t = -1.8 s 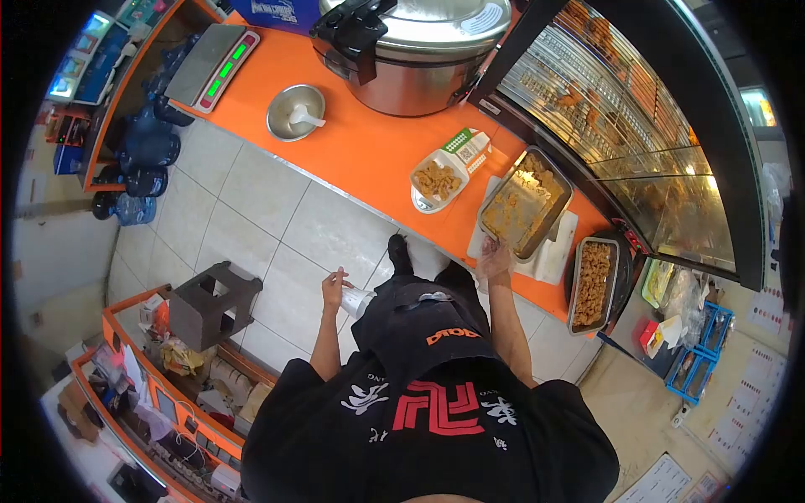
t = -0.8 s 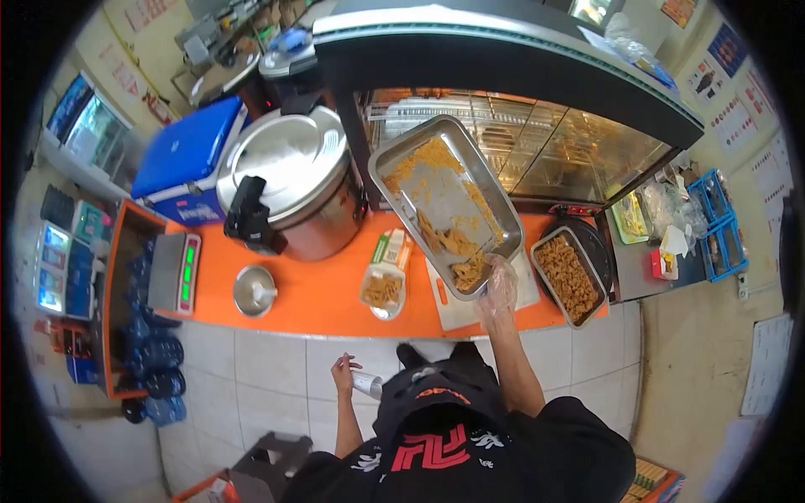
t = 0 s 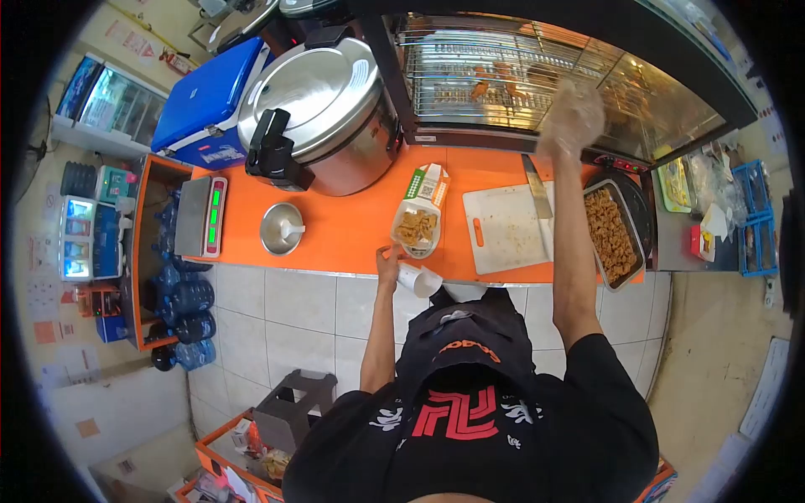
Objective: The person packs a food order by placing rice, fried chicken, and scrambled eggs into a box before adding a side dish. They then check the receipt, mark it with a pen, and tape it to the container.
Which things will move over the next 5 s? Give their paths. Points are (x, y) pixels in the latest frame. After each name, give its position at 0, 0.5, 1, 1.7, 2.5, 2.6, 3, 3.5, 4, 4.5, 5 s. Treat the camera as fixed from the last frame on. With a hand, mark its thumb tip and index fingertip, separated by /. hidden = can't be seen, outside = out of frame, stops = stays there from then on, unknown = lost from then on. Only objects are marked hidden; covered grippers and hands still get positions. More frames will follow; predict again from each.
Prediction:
paper receipt: (419, 279) (410, 270) (422, 291) (473, 166) (513, 131) (517, 115) (551, 65) (449, 148) (413, 231) (471, 111) (483, 264)
steel tray full of fried pieces: (613, 234) (613, 234) (613, 234) (607, 234) (613, 309) (606, 303) (558, 278) (534, 202) (488, 57) hidden hidden
small green and orange snack box: (420, 210) (402, 204) (430, 221) (525, 219) stops
sliding glass door of food warmer: (642, 103) (607, 102) (475, 69) (524, 70) (601, 98) (605, 97) (653, 115) (653, 115) (653, 115) (644, 119) (527, 74)
left hand: (398, 244)/(394, 244) (386, 245)/(376, 232) (400, 260)/(393, 245) (465, 124)/(444, 109) (504, 89)/(495, 82) (499, 66)/(493, 63) (508, 19)/(500, 17) (428, 60)/(451, 76) (389, 153)/(415, 167) (461, 61)/(459, 52) (495, 223)/(490, 227)
right hand: (561, 89)/(566, 89) (552, 98)/(560, 89) (500, 131)/(491, 117) (622, 267)/(612, 267) (614, 351)/(614, 345) (610, 347)/(610, 341) (574, 326)/(575, 321) (577, 258)/(576, 243) (505, 81)/(482, 86) (577, 112)/(583, 102) (538, 134)/(542, 104)

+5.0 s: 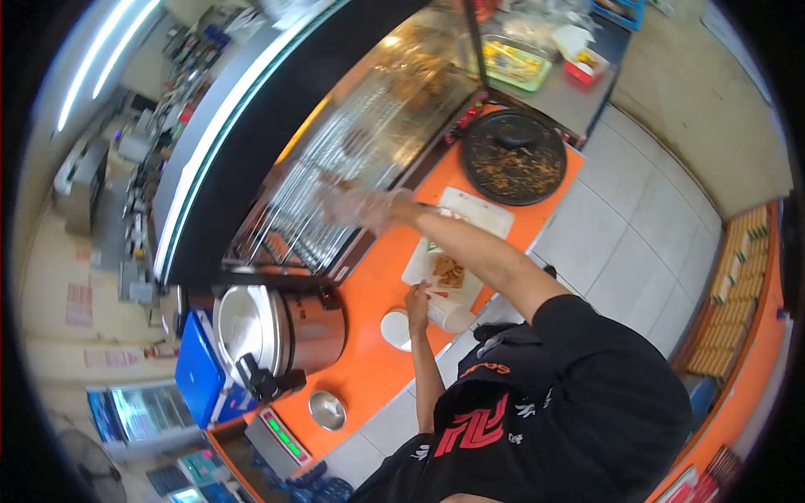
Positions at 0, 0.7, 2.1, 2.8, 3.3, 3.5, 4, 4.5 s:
paper receipt: (449, 314) (462, 305) (608, 19) outside outside outside outside outside
small green and orange snack box: (445, 262) (450, 252) (557, 53) (549, 70) stops
sliding glass door of food warmer: (308, 201) (324, 183) hidden hidden hidden hidden hidden hidden
left hand: (424, 284)/(427, 286) (447, 270)/(445, 271) (591, 7)/(590, 10) outside outside outside outside outside
right hand: (357, 225)/(339, 203) (624, 253)/(622, 254) (615, 23)/(609, 26) (623, 12)/(622, 6) (624, 10)/(622, 12) (622, 3)/(619, 6) (609, 4)/(614, 8) (606, 3)/(608, 8)

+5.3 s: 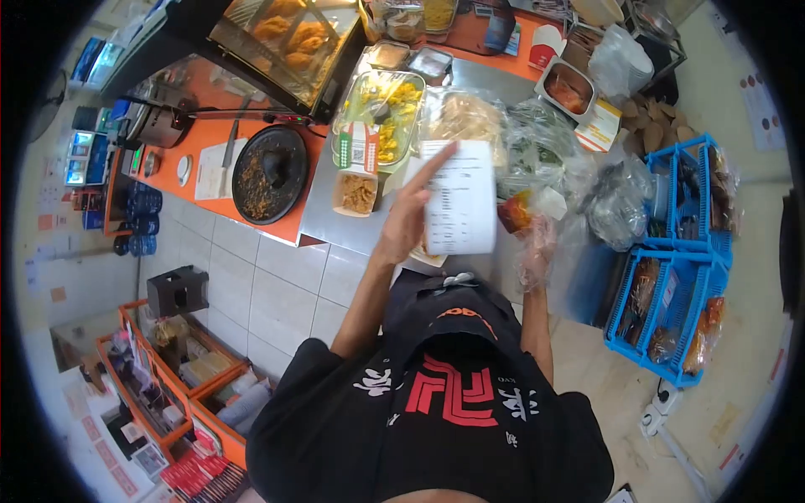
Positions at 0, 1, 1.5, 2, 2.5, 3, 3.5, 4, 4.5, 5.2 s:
paper receipt: (458, 197) (578, 213) (579, 181) (589, 177) (570, 180) (582, 194) (533, 192) (328, 196) (346, 144) (370, 34)
orange and green sauce sachet: hidden hidden hidden hidden hidden hidden (658, 202) (413, 209) (404, 209) (384, 211)
left hand: (429, 194)/(448, 148) (570, 206)/(581, 176) (572, 180)/(579, 155) (584, 176)/(591, 156) (566, 175)/(571, 152) (579, 191)/(589, 170) (525, 192)/(535, 169) (323, 199)/(318, 170) (409, 181)/(345, 138) (395, 66)/(362, 28)
right hand: (540, 218)/(533, 213) (647, 243)/(653, 238) (647, 212)/(643, 219) (643, 213)/(647, 216) (645, 218)/(646, 221) (646, 213)/(645, 214) (663, 207)/(661, 206) (429, 232)/(426, 221) (436, 109)/(472, 104) (404, 187)/(408, 166)

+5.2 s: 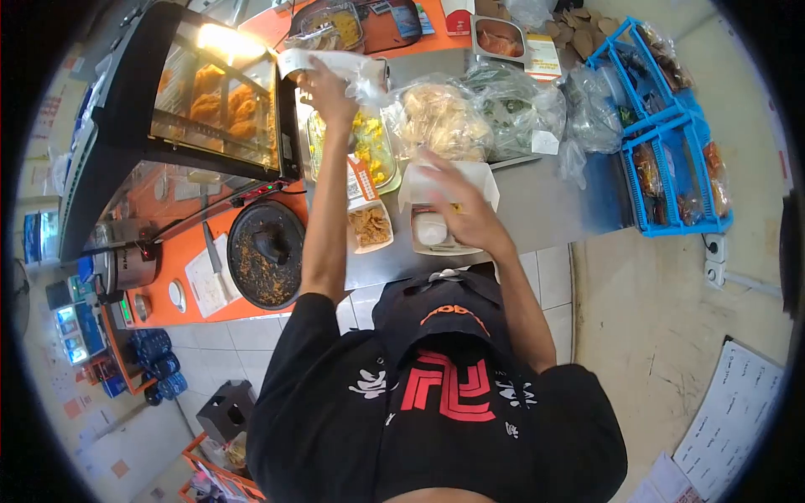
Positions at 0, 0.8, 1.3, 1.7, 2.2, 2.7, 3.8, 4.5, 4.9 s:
paper receipt: (314, 65) (357, 245) (353, 257) (425, 354) (500, 444) (525, 486) outside outside outside
small green and orange snack box: (365, 209) (358, 206) (360, 216) (332, 296) (457, 456) (505, 502) outside stops
meal box with rice, chicken and egg: (448, 214) (460, 219) (512, 255) (508, 339) (446, 381) (424, 440) outside outside outside
orange and green sauce sachet: (425, 209) (425, 209) (492, 263) (495, 357) hidden hidden hidden hidden hidden
left hand: (352, 86)/(304, 62) (353, 238)/(347, 235) (373, 254)/(369, 258) (399, 352)/(401, 351) (482, 461)/(481, 453) (521, 499)/(520, 494) outside outside outside
right hand: (440, 188)/(432, 167) (509, 211)/(502, 210) (573, 218)/(548, 210) (571, 277)/(538, 271) (451, 379)/(435, 374) (429, 443)/(423, 436) outside outside outside

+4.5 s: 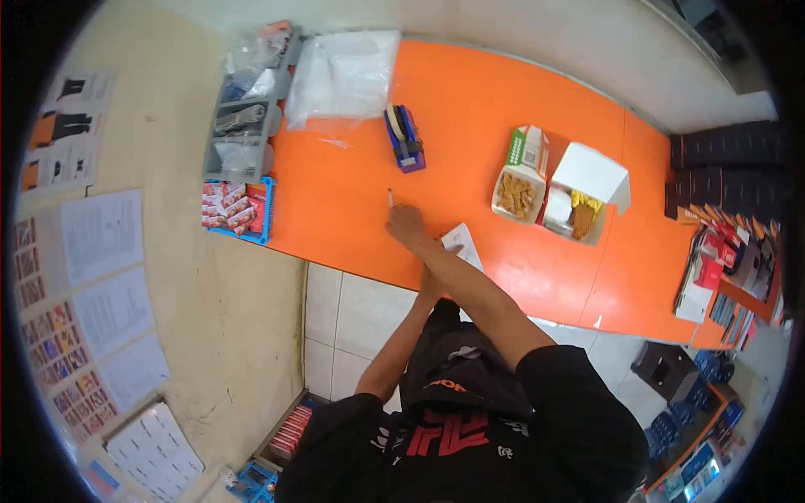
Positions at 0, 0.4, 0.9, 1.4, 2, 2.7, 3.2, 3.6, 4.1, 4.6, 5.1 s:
paper receipt: (462, 249) (454, 249) (458, 239) (453, 229) stops
pen: (391, 201) (488, 231) (499, 295) (473, 241) (469, 235) (473, 232) (473, 234) (483, 227) stops
left hand: (462, 267)/(459, 247) (454, 250)/(447, 226) (462, 248)/(450, 214) (461, 248)/(439, 214) (457, 244)/(437, 211) (456, 244)/(437, 211) (456, 245)/(437, 211) (455, 244)/(439, 211) (459, 247)/(442, 213) (459, 247)/(443, 213) (458, 247)/(448, 216)
right hand: (386, 221)/(395, 213) (472, 232)/(474, 225) (486, 293)/(493, 284) (471, 234)/(464, 229) (455, 217)/(460, 227) (457, 216)/(463, 227) (455, 219)/(462, 228) (465, 212)/(466, 217) (467, 214)/(474, 225) stops

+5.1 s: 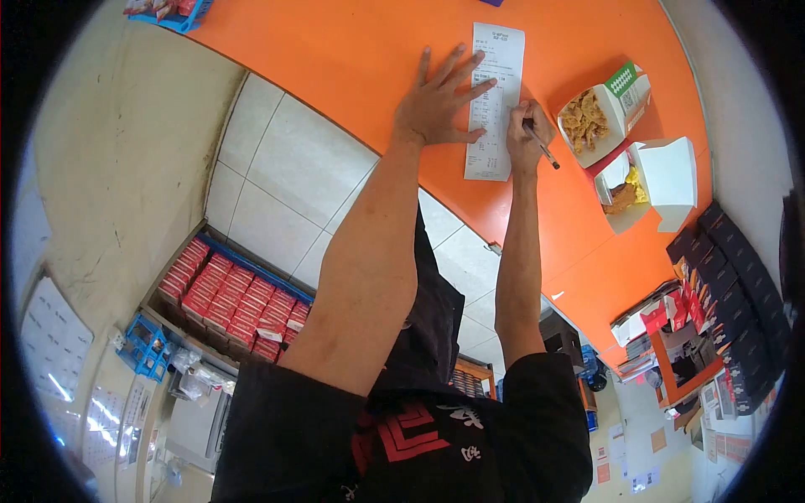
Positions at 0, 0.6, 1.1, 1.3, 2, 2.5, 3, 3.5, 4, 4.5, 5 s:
pen: (537, 140) (540, 150) (531, 157) (538, 151) (533, 156) (533, 174) (534, 165) (533, 151) (529, 151) (522, 153) (505, 155)
right hand: (522, 101)/(523, 120) (519, 113)/(519, 127) (518, 117)/(519, 134) (519, 111)/(525, 125) (518, 117)/(521, 138) (524, 127)/(526, 141) (523, 117)/(527, 130) (512, 110)/(516, 129) (508, 110)/(513, 132) (505, 112)/(508, 134) (487, 113)/(492, 133)

